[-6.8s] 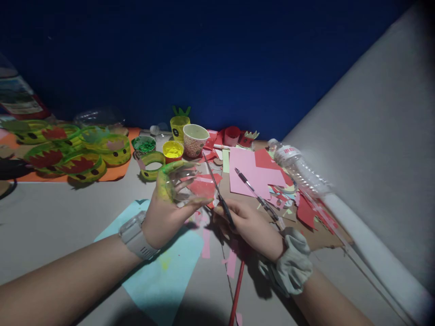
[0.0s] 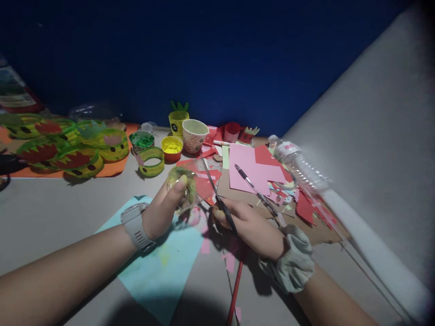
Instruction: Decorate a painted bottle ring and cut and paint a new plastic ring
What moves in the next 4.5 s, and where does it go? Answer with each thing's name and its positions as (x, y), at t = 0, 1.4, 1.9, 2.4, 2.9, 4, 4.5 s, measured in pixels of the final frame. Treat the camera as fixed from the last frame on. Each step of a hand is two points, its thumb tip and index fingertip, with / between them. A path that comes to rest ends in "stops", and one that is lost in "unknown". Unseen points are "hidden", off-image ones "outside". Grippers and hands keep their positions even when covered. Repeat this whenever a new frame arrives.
black-handled scissors: (217, 197) (218, 191) (216, 195) (215, 194) (220, 196) (218, 193) (218, 207)
right hand: (208, 211)/(221, 222) (214, 205)/(219, 215) (209, 212)/(214, 216) (210, 208)/(215, 217) (210, 210)/(219, 217) (214, 207)/(216, 222) (209, 233)/(215, 231)

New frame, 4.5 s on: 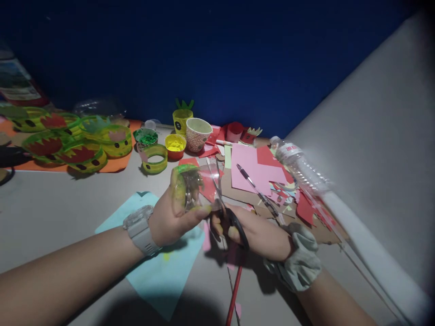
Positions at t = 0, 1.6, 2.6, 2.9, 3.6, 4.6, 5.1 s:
black-handled scissors: (222, 205) (217, 196) (219, 188) (224, 190) (215, 194) (219, 194) (218, 190)
clear plastic bottle ring: (197, 185) hidden hidden (187, 177) (185, 179) (189, 183) (186, 180)
right hand: (213, 230)/(218, 228) (210, 215)/(217, 215) (214, 203)/(218, 212) (216, 202)/(220, 212) (210, 212)/(216, 220) (209, 218)/(217, 219) (211, 204)/(218, 215)

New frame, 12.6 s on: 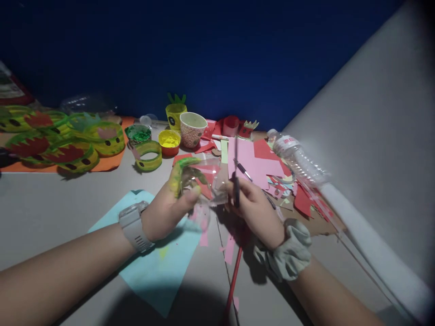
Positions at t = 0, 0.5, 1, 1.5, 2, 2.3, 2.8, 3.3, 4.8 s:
black-handled scissors: (236, 174) (249, 168) (229, 178) (247, 169) (238, 175) (217, 189) (212, 195) (210, 193) (217, 188)
clear plastic bottle ring: (205, 182) (221, 194) (205, 184) (210, 191) (201, 182) (197, 182) (192, 181) (185, 181) (192, 183)
left hand: (197, 186)/(201, 167) (217, 211)/(200, 167) (203, 174)/(214, 173) (214, 189)/(210, 167) (195, 168)/(206, 177) unknown
right hand: (223, 182)/(226, 195) (236, 175)/(221, 178) (213, 193)/(214, 191) (240, 171)/(230, 190) (218, 190)/(221, 189) (213, 213)/(208, 214) (207, 218)/(208, 225) (201, 205)/(205, 220) (210, 198)/(214, 214)

